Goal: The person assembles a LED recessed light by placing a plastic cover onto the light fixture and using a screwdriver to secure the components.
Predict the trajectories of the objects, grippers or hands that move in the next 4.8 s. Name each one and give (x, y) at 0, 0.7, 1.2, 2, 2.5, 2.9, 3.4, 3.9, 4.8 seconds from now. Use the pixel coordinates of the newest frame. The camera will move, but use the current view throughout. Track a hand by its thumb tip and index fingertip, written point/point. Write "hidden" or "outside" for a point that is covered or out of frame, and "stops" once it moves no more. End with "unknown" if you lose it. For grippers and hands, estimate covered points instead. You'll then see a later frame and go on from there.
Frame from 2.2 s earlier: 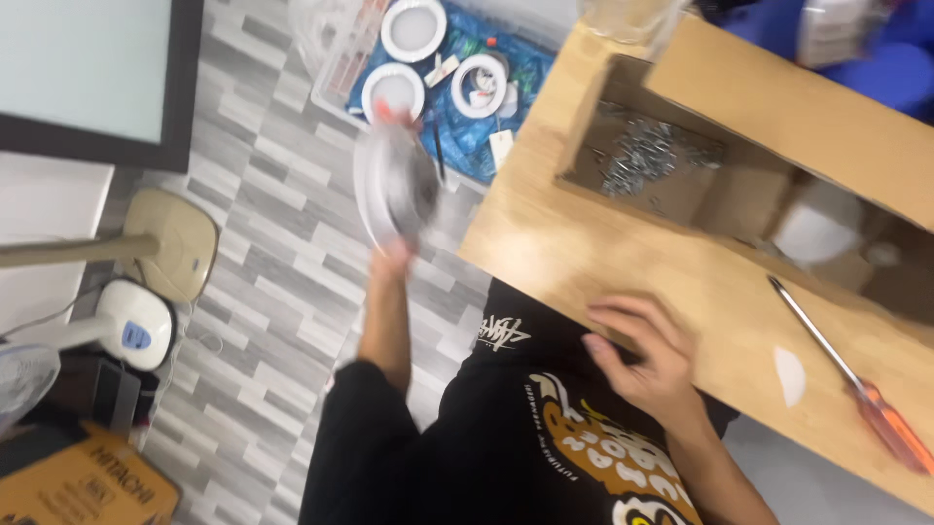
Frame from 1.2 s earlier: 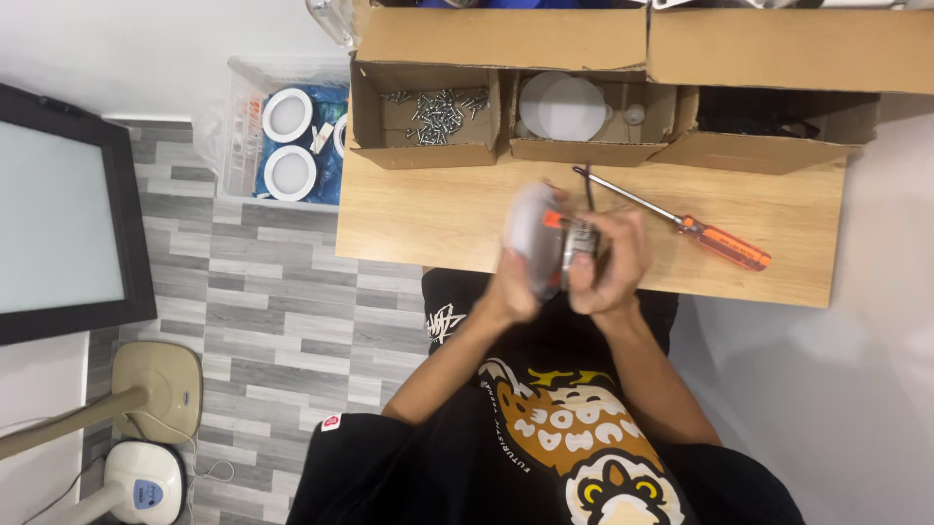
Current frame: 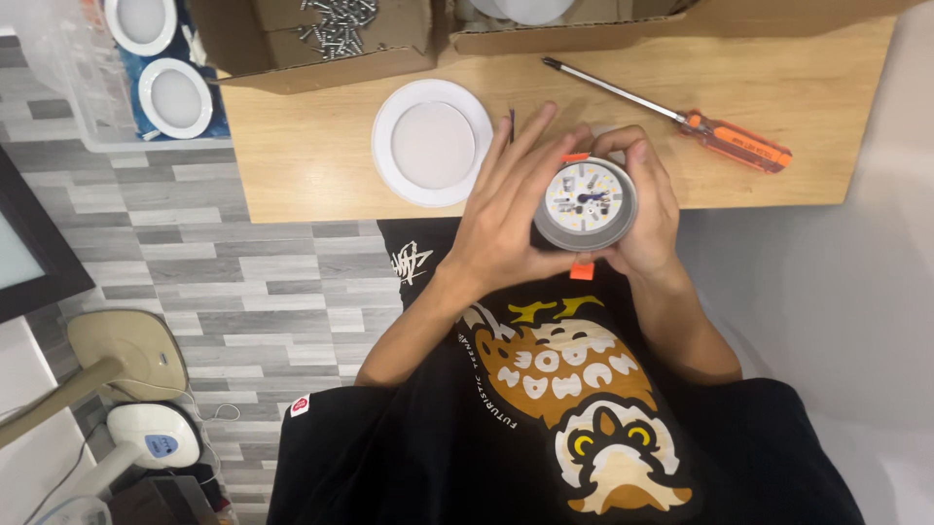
small grey LED housing with orange clips: (585, 203) (573, 177) stops
orange-handled screwdriver: (683, 120) (741, 139) (772, 206) (754, 195) (753, 196) (719, 243) (683, 237) (765, 236) (700, 206)
left hand: (614, 252)/(571, 140) (608, 211)/(565, 133) (607, 212)/(555, 128) stops
right hand: (640, 144)/(599, 165) (767, 145)/(802, 168) (901, 224)/(857, 205) (872, 225)/(829, 194) (871, 223)/(830, 195) (893, 330)/(838, 263) (762, 325)/(710, 287) (906, 318)/(825, 232) (766, 269)/(786, 203)

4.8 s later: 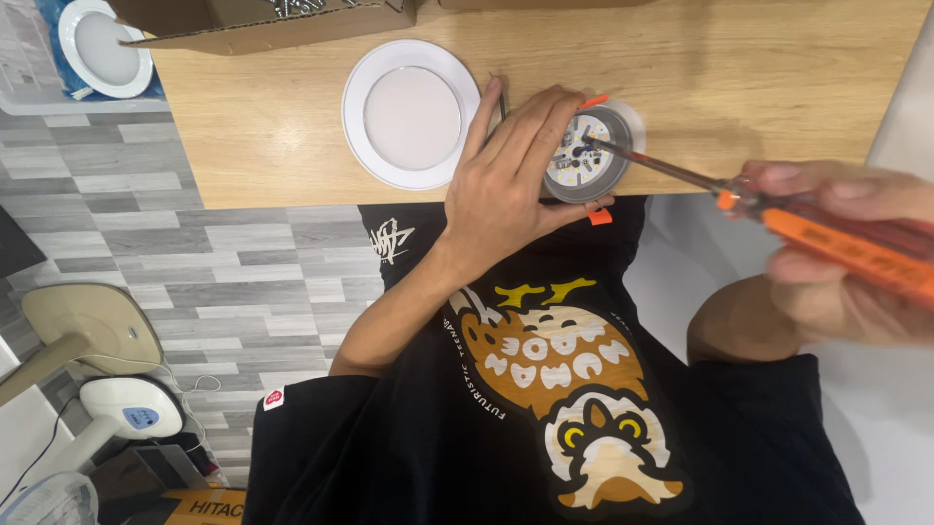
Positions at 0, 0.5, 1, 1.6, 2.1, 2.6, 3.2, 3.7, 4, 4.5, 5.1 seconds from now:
small grey LED housing with orange clips: (585, 153) (584, 151) (582, 149) (584, 154) (579, 156) (577, 261) (557, 208) (572, 222) (573, 252) (577, 217) hidden
orange-handled screwdriver: (737, 195) (727, 172) (751, 221) (736, 192) (794, 234) (663, 231) (644, 218) (657, 216) (652, 227) (699, 182) (799, 73)
left hand: (625, 197)/(575, 97) (625, 196)/(572, 94) (621, 191)/(570, 95) (621, 195)/(572, 100) (608, 192)/(573, 102) (565, 318)/(603, 210) (539, 234)/(502, 198) (554, 256)/(510, 224) (567, 298)/(534, 246) (544, 230)/(548, 180) unknown
right hand: (806, 270)/(843, 198) (774, 218)/(820, 163) outside/(866, 253) (843, 272)/outside outside/(883, 229) (607, 244)/(640, 174) (581, 229)/(627, 192) (588, 231)/(633, 199) (583, 245)/(629, 200) (680, 179)/(708, 110) outside

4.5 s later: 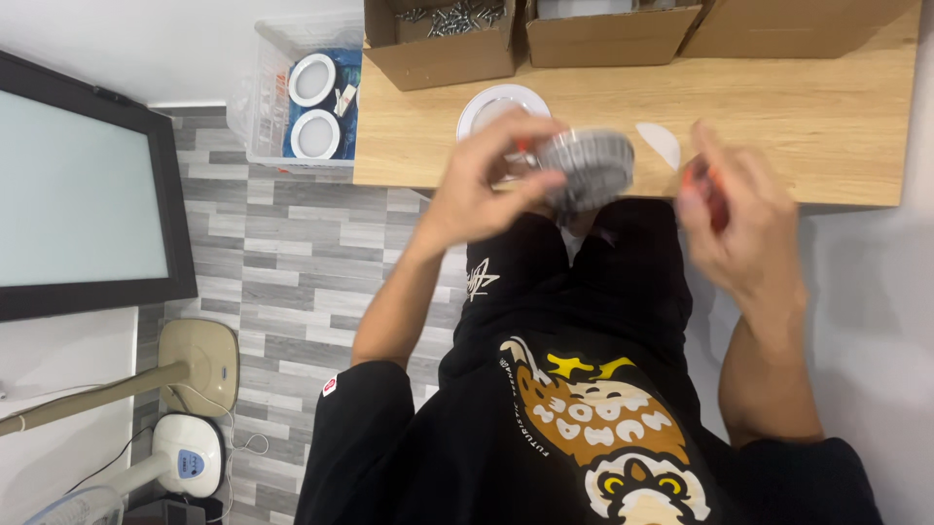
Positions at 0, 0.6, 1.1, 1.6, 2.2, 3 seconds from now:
small white trim ring: (502, 117) (502, 117) (502, 117) (543, 128) (632, 185) (649, 176)
small frosted diffuser disc: (502, 117) (502, 117) (502, 117) (538, 132) hidden hidden
orange-handled screwdriver: (705, 194) (801, 142) (768, 113) (759, 102) stops
right hand: (684, 185)/(696, 129) (708, 85)/(728, 73) (659, 101)/(680, 72) (639, 125)/(635, 101) (691, 174)/(639, 160) (711, 159)/(658, 149)

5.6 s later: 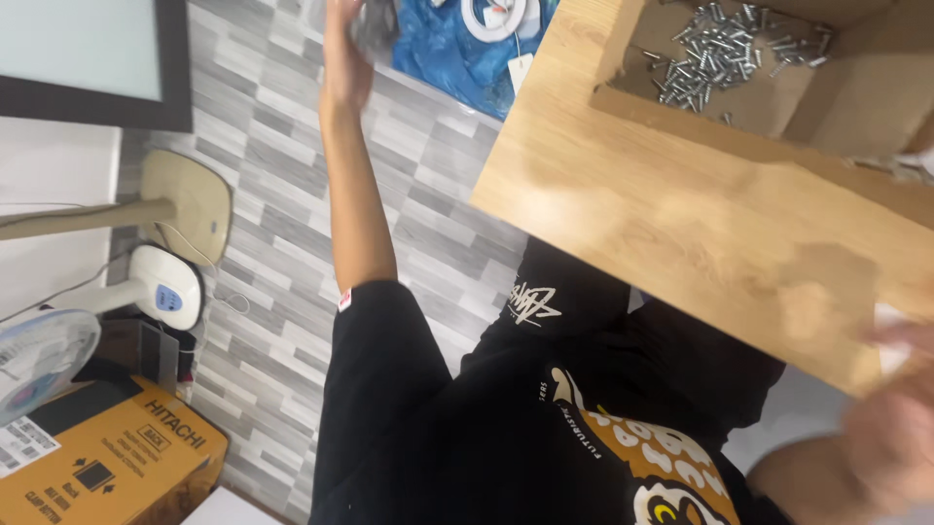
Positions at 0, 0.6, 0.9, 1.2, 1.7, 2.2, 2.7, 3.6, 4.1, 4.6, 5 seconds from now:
large dark grey LED housing with white connector: (376, 25) (748, 423) (821, 448) (872, 458) (903, 417) (916, 394) outside (862, 388) (861, 371) (849, 367) (845, 364)
large white cover with frosted diffuser: (355, 22) (718, 412) (787, 431) (816, 398) (830, 365) (759, 280) (713, 253) (701, 246) stops
left hand: (358, 9)/outside (704, 482)/(776, 440) (752, 518)/(868, 477) outside/(886, 418) (794, 438)/(873, 294) (682, 271)/(774, 251) (642, 289)/(628, 204) (847, 437)/(887, 338) (854, 422)/(881, 326) (849, 410)/(874, 319) (842, 403)/(872, 319)
right hand: (860, 382)/(861, 375) (822, 463)/(740, 338) (883, 466)/(829, 359) (921, 467)/(898, 383) outside (903, 364)/outside outside outside outside outside outside

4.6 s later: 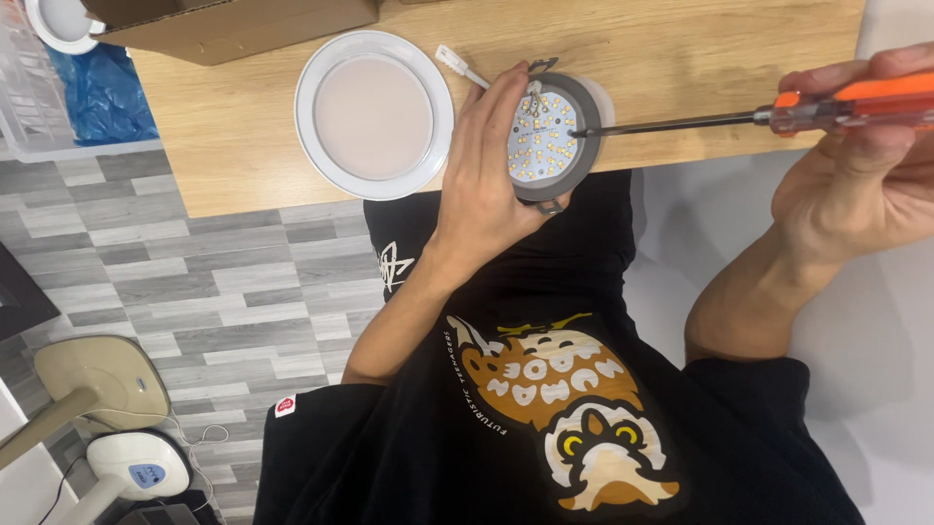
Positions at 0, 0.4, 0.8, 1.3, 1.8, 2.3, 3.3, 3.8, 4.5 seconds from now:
orange-handled screwdriver: (773, 115) (760, 117) (758, 123) (757, 122) (713, 144) (726, 151) (660, 197) (680, 160) (651, 133)
right hand: (901, 122)/(872, 74) (876, 122)/(854, 80) (872, 146)/(843, 92) (865, 144)/(847, 90) (735, 175)/(776, 121) (818, 184)/(804, 131) (681, 228)/(694, 175) (725, 172)/(741, 105) (703, 133)/(778, 104)

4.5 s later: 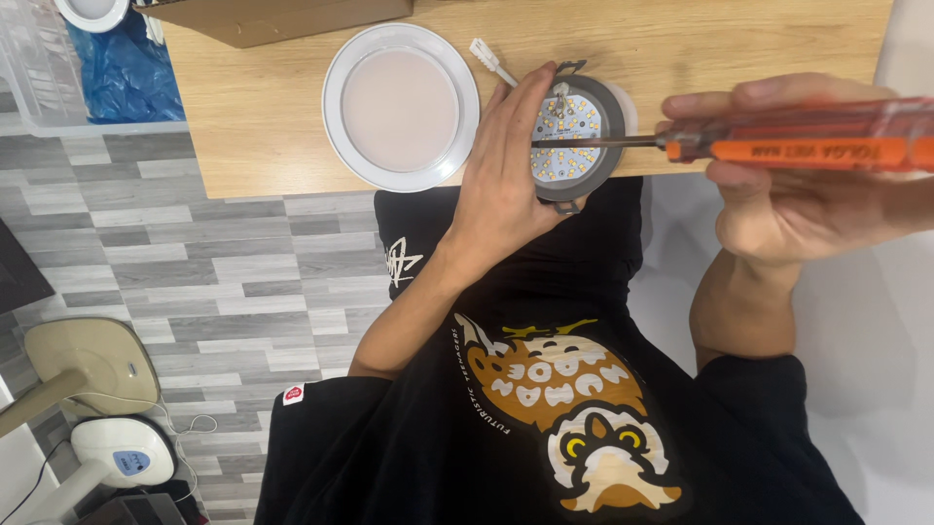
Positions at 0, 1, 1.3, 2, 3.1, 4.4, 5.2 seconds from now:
orange-handled screwdriver: (674, 141) (748, 74) (736, 83) (758, 62) (712, 209) (766, 57) (765, 59)
large dark grey LED housing with white connector: (571, 137) (568, 139) (569, 138) (573, 139) (567, 184) hidden hidden
large white cover with frosted diffuser: (400, 108) (400, 108) (400, 108) (400, 108) (400, 108) (400, 108) (516, 151)
left hand: (594, 173)/(543, 81) (590, 175)/(539, 81) (588, 176)/(540, 81) (582, 186)/(550, 76) (534, 220)/(507, 128) unknown
right hand: (730, 142)/(808, 116) (843, 77)/(854, 22) (820, 88)/(851, 28) (867, 43)/outside (624, 192)/(665, 154) (659, 41)/outside (594, 176)/(557, 115)

